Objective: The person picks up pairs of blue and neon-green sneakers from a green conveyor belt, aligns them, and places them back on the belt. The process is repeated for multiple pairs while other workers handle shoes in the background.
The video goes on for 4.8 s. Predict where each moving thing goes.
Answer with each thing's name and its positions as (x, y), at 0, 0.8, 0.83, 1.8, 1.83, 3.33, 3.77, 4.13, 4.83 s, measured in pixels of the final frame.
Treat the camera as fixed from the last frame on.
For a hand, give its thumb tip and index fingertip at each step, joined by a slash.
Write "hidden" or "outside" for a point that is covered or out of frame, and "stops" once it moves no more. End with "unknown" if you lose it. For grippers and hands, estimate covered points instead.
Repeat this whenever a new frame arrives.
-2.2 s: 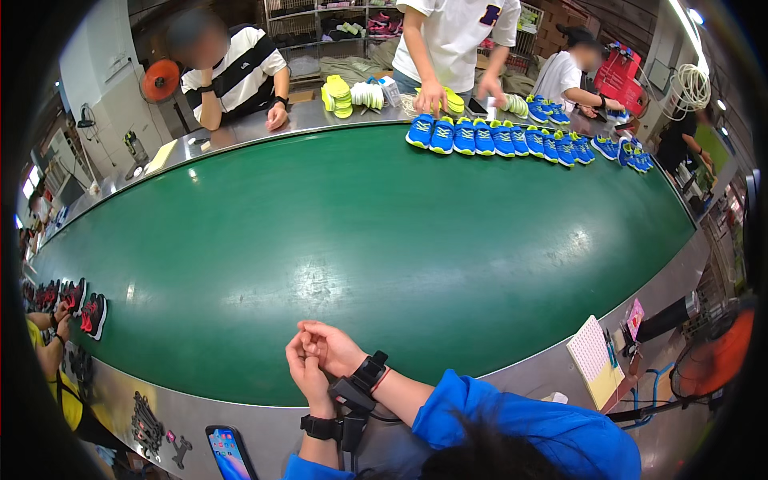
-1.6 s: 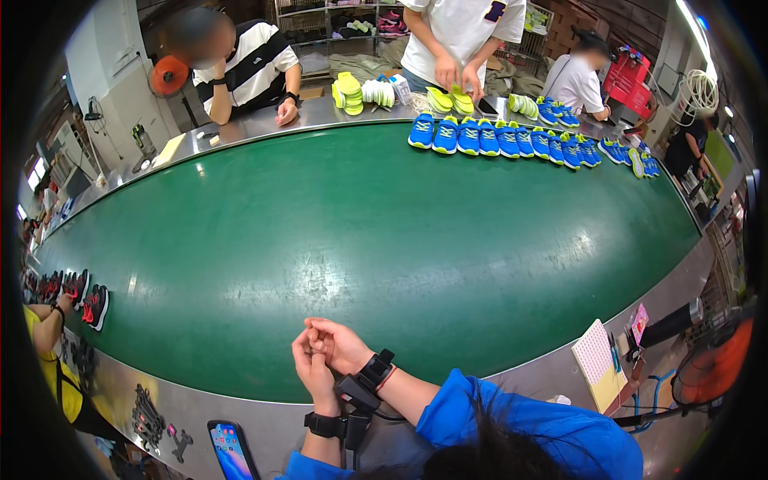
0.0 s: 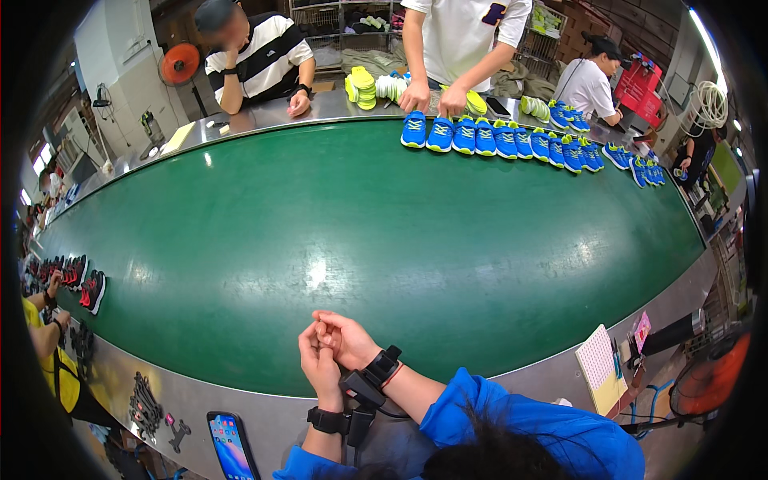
blue and neon-green sneaker: (440, 133) (440, 133) (440, 133) (440, 133) (440, 133) (440, 133) (331, 301) (343, 290) (319, 306)
blue and neon-green sneaker: (414, 130) (414, 130) (414, 130) (414, 130) (414, 130) (371, 360) (397, 347) (383, 323) (372, 324)
left hand: (324, 342)/(318, 324) (324, 342)/(318, 324) (325, 342)/(318, 324) (337, 338)/(326, 325) (338, 339)/(327, 325) (318, 318)/(291, 297) (311, 321)/(287, 297) (313, 321)/(291, 298) (319, 336)/(318, 345)
right hand: (324, 314)/(313, 315) (324, 314)/(312, 314) (324, 314)/(313, 314) (341, 206)/(339, 208) (350, 194)/(350, 192) (385, 362)/(402, 335) (412, 342)/(413, 335) (388, 324)/(407, 313) (382, 327)/(383, 314)

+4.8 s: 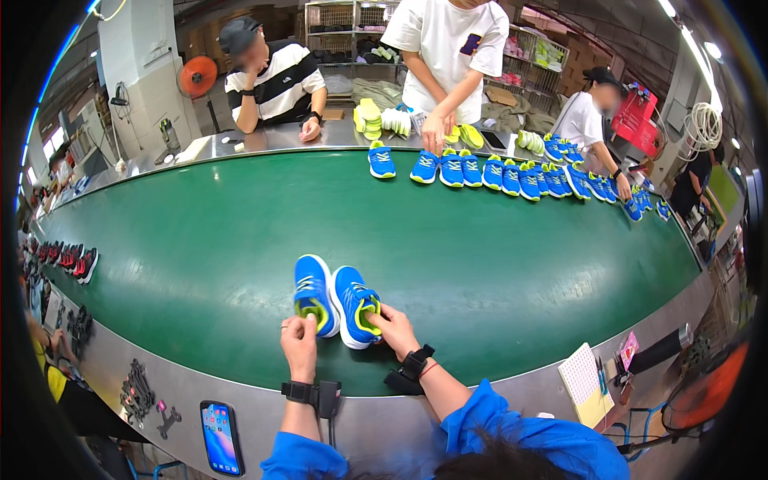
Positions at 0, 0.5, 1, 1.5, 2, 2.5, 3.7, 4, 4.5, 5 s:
blue and neon-green sneaker: (314, 294) (321, 292) (319, 289) (318, 294) (310, 303) (299, 306) (188, 297) stops
blue and neon-green sneaker: (355, 306) (361, 292) (363, 285) (360, 283) (343, 305) (332, 304) (217, 297) stops
blue and neon-green sneaker: (472, 169) (472, 169) (472, 169) (472, 169) (472, 169) (472, 169) (472, 169) (427, 165) (428, 165) (399, 171)
blue and neon-green sneaker: (451, 168) (451, 168) (451, 168) (451, 168) (451, 168) (451, 168) (451, 168) (451, 168) (451, 168) (381, 182)
left hand: (312, 318)/(311, 326) (320, 323)/(315, 301) (324, 331)/(299, 298) (318, 326)/(294, 304) (295, 323)/(292, 315) (271, 331)/(274, 329) (321, 335)/(326, 340) (318, 344)/(323, 349) stops
right hand: (365, 313)/(367, 306) (379, 307)/(369, 299) (378, 312)/(386, 271) (374, 306)/(385, 277) (371, 309)/(367, 299) (313, 340)/(314, 323) (398, 197)/(411, 189) (410, 177)/(433, 171) (401, 174)/(427, 165) (390, 196)/(404, 184)

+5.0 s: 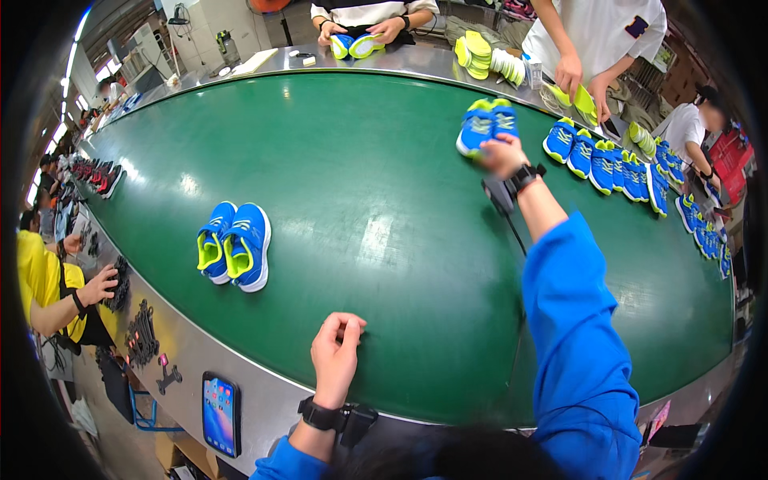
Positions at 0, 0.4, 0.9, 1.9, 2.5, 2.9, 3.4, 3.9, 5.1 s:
blue and neon-green sneaker: (504, 124) (380, 372) (359, 402) (416, 396) (416, 378) (414, 348) (438, 328) (221, 247) (221, 247)
blue and neon-green sneaker: (475, 130) (429, 358) (439, 333) (490, 312) (499, 315) (492, 315) (488, 299) (268, 260) (268, 260)
blue and neon-green sneaker: (581, 154) (581, 154) (581, 154) (581, 154) (581, 154) (581, 154) (581, 154) (581, 154) (550, 132)
left hand: (352, 319)/(359, 324) (356, 309)/(354, 290) (371, 331)/(361, 290) (381, 343)/(393, 332) (397, 352)/(377, 314) (400, 345)/(370, 313) (416, 347)/(405, 307) (355, 332)/(345, 307) (391, 335)/(401, 347)
right hand: (479, 147)/(496, 136) (471, 318)/(471, 291) (455, 345)/(443, 335) (483, 347)/(511, 291) (487, 345)/(526, 300) (477, 349)/(513, 303) (502, 346)/(491, 315) (446, 369)/(455, 341) (527, 145)/(545, 138)

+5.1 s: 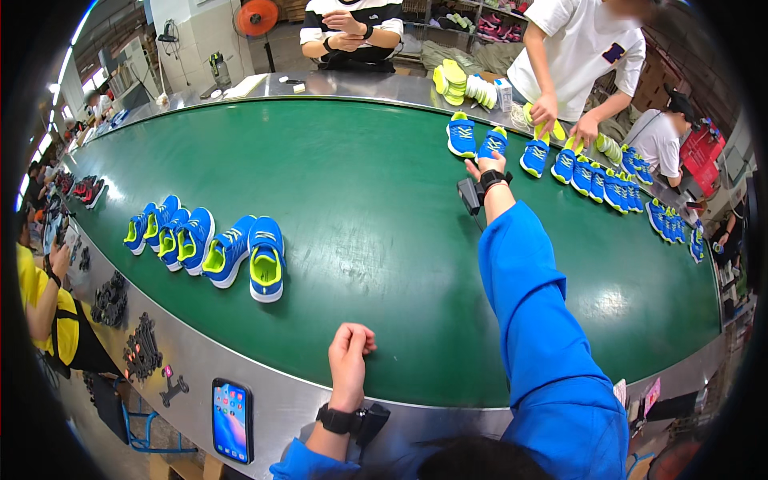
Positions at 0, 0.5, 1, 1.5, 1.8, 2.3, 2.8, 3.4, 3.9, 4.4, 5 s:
blue and neon-green sneaker: (493, 145) (486, 144) (422, 329) (411, 328) (432, 322) (427, 320) (423, 302) (426, 306) (416, 312) (426, 301) (247, 255)
blue and neon-green sneaker: (462, 136) (447, 143) (452, 356) (445, 331) (466, 306) (470, 307) (494, 291) (490, 296) (478, 297) (467, 293) (281, 255)
left hand: (359, 325)/(369, 335) (372, 336)/(379, 344) (385, 330)/(375, 312) (394, 335)/(379, 314) (408, 340)/(405, 313) (407, 341)/(405, 310) (404, 335)/(373, 294) (422, 342)/(399, 309) (393, 326)/(388, 308) (419, 326)/(428, 312) (408, 337)/(392, 312)
right hand: (475, 159)/(493, 150) (462, 162)/(477, 154) (485, 328)/(482, 308) (449, 340)/(457, 313) (477, 313)/(468, 304) (484, 321)/(473, 296) (489, 319)/(514, 280) (485, 323)/(505, 289) (497, 306)/(495, 289) (499, 315)/(473, 307) (486, 319)/(489, 304)

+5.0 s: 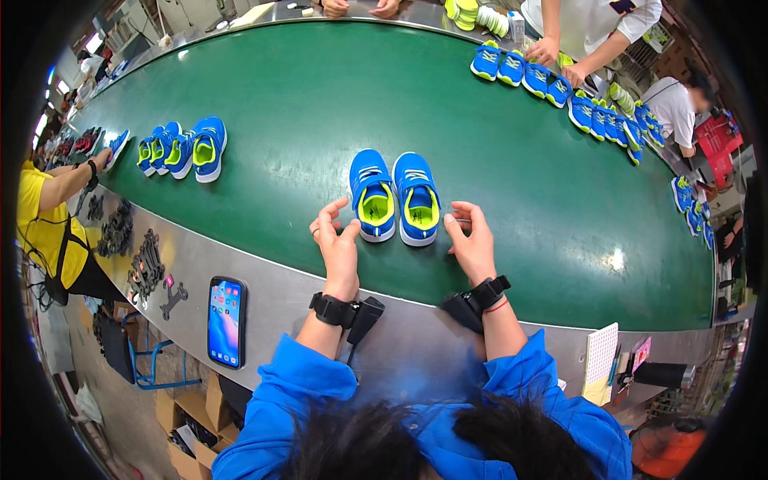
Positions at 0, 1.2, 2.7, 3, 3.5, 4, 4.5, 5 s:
blue and neon-green sneaker: (558, 91) (558, 91) (558, 91) (371, 186) (381, 190) (391, 183) (380, 182) (381, 188)
blue and neon-green sneaker: (536, 79) (536, 79) (428, 198) (422, 205) (441, 195) (452, 194) (454, 180) (440, 186)
left hand: (357, 224)/(344, 199) (295, 218)/(300, 210) (332, 212)/(320, 193) (362, 197)/(347, 180) (366, 222)/(381, 204) (370, 225)/(374, 192) (372, 220)/(347, 182) (357, 210)/(352, 189)
right hand: (446, 218)/(454, 205) (374, 121)/(375, 117) (464, 185)/(445, 164) (435, 222)/(452, 217) (450, 215)/(434, 202) (461, 220)/(458, 189) (460, 221)/(476, 179) (463, 208)/(463, 189)

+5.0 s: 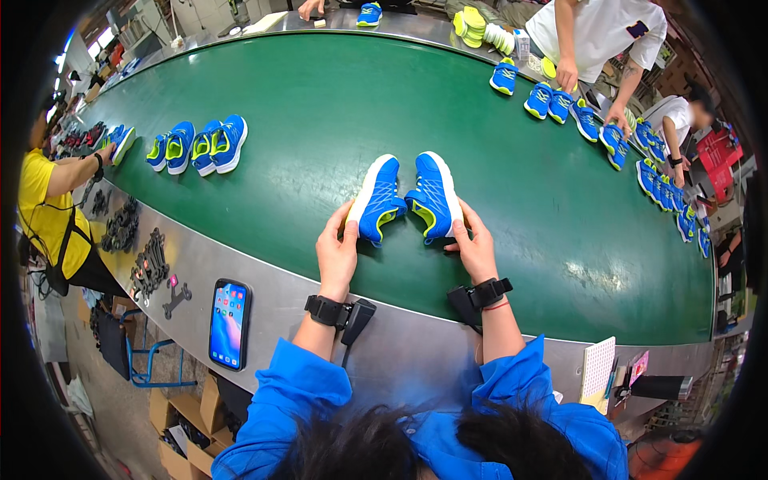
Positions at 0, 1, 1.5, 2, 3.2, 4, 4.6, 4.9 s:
blue and neon-green sneaker: (376, 199) (370, 202) (365, 190) (250, 150) (239, 145) stops
blue and neon-green sneaker: (434, 197) (411, 207) (409, 201) (287, 153) (269, 145) stops
blue and neon-green sneaker: (539, 101) (539, 101) (539, 101) (539, 101) (539, 101) (457, 187) (450, 217) (472, 197)
blue and neon-green sneaker: (504, 77) (504, 77) (504, 77) (504, 77) (504, 77) (504, 77) (482, 232) (495, 209)
left hand: (355, 219)/(350, 200) (349, 234)/(347, 208) (396, 241)/(380, 218) (313, 183)/(299, 161) (416, 221)/(415, 224) (386, 198)/(375, 189) (406, 235)/(393, 221) (410, 231)/(411, 220)
right hand: (456, 218)/(457, 200) (452, 224)/(449, 226) (453, 222)/(446, 226) (443, 225)/(435, 227) (474, 97)/(484, 87) (494, 203)/(483, 191) (467, 237)/(475, 219) (473, 231)/(471, 211)

